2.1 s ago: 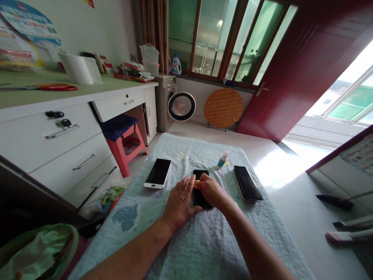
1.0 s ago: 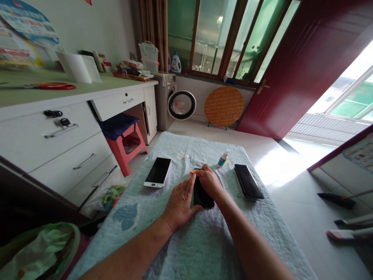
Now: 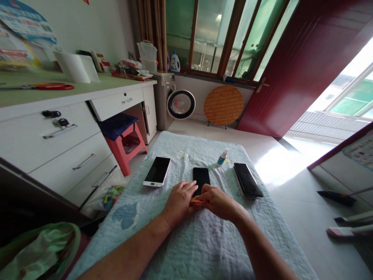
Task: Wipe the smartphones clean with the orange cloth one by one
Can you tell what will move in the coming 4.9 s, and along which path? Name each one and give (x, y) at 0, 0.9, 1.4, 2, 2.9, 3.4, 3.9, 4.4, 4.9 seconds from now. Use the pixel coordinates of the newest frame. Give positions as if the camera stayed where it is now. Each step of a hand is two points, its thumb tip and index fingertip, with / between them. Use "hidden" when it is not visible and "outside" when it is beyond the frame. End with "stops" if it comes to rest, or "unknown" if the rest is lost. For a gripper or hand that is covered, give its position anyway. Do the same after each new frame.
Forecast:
orange cloth: (196, 201) (201, 178) (198, 188) (195, 199) (198, 202) (196, 202) (205, 203) (206, 202) (203, 197)
right hand: (199, 201)/(191, 207) (204, 179)/(198, 180) (199, 190)/(195, 195) (194, 203)/(188, 206) (200, 202)/(195, 208) (195, 203)/(190, 206) (212, 203)/(206, 209) (211, 203)/(208, 209) (207, 197)/(202, 200)

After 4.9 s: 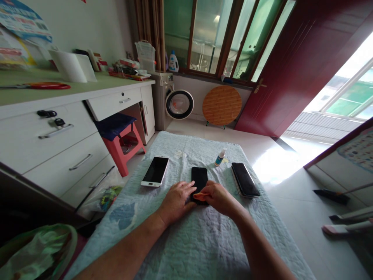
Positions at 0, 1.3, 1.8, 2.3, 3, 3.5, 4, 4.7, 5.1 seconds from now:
orange cloth: (200, 197) (200, 194) (195, 198) (199, 183) (202, 195) (204, 199) (201, 191) (201, 187) (202, 185)
left hand: (197, 204)/(198, 189) (196, 205)/(197, 189) (196, 204)/(197, 190) (198, 205)/(197, 182) (197, 204)/(197, 188) stops
right hand: (205, 196)/(200, 200) (204, 197)/(201, 201) (196, 197)/(193, 203) (202, 184)/(197, 186) (207, 196)/(203, 199) (206, 201)/(202, 202) (203, 192)/(200, 194) (205, 188)/(201, 191) (207, 187)/(201, 188)

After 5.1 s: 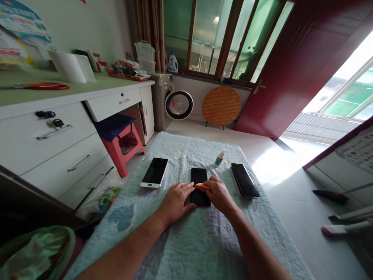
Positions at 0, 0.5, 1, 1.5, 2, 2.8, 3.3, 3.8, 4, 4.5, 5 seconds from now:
orange cloth: (201, 186) (201, 186) (201, 186) (203, 184) (203, 199) (199, 184) (202, 186) (205, 200) (202, 201) (195, 200) hidden
right hand: (206, 188)/(200, 189) (207, 188)/(200, 189) (207, 188)/(201, 190) (208, 187)/(203, 190) (209, 199)/(206, 202) (205, 185)/(199, 188) (205, 187)/(203, 191) (210, 202)/(206, 203) (207, 202)/(204, 205) (196, 200)/(195, 205) unknown

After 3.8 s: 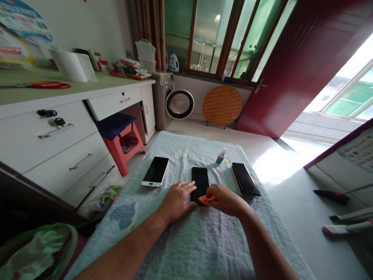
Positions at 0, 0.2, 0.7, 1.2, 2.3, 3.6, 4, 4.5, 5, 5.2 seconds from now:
orange cloth: (206, 199) (203, 200) (196, 199) hidden (203, 194) (192, 166) (206, 167) (210, 191) (206, 184) (206, 172)
left hand: (197, 205)/(197, 189) (198, 205)/(198, 188) (196, 208)/(197, 185) (194, 208)/(196, 180) (197, 205)/(196, 183) (197, 204)/(198, 189) stops
right hand: (211, 201)/(207, 202) (208, 201)/(205, 204) (197, 199)/(196, 204) unknown

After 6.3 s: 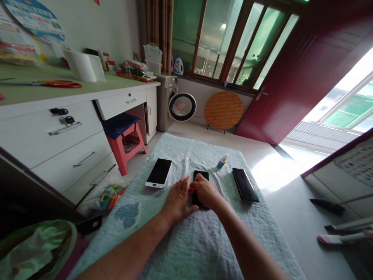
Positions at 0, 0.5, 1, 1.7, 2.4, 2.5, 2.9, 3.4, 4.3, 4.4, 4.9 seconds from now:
orange cloth: (192, 187) (196, 190) (196, 179) (202, 185) (203, 178) (202, 176) (200, 169) (198, 169) (209, 198) (210, 200) (205, 177)
left hand: (196, 207)/(192, 178) (198, 208)/(195, 188) (200, 208)/(195, 183) (201, 208)/(198, 188) stops
right hand: (193, 190)/(192, 194) (198, 189)/(192, 194) (199, 179)/(194, 182) (205, 186)/(198, 184) (208, 182)/(201, 175) (208, 180)/(201, 175) (204, 170)/(201, 172) (203, 171)/(200, 172) (212, 200)/(211, 205) (211, 202)/(212, 209) (209, 177)/(207, 182)

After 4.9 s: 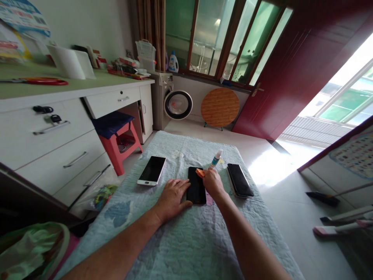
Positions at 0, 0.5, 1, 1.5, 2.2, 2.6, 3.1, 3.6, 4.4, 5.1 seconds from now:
orange cloth: (200, 173) (193, 169) (193, 183) (186, 168) (186, 188) (188, 199) (196, 203) (199, 203) (203, 194) (201, 173)
left hand: (195, 203)/(192, 185) (199, 206)/(193, 185) (190, 203)/(193, 184) (195, 203)/(192, 186) (191, 202)/(188, 174) (188, 203)/(192, 183) (186, 194)/(193, 189) (184, 195)/(193, 189) (193, 202)/(194, 189) (191, 202)/(193, 188)
right hand: (203, 173)/(202, 178) (198, 170)/(194, 172) (195, 184)/(193, 190) (186, 167)/(187, 171) (185, 191)/(184, 193) (189, 198)/(186, 202) (194, 202)/(193, 205) (199, 202)/(196, 203) (203, 196)/(200, 195) (201, 171)/(202, 176)

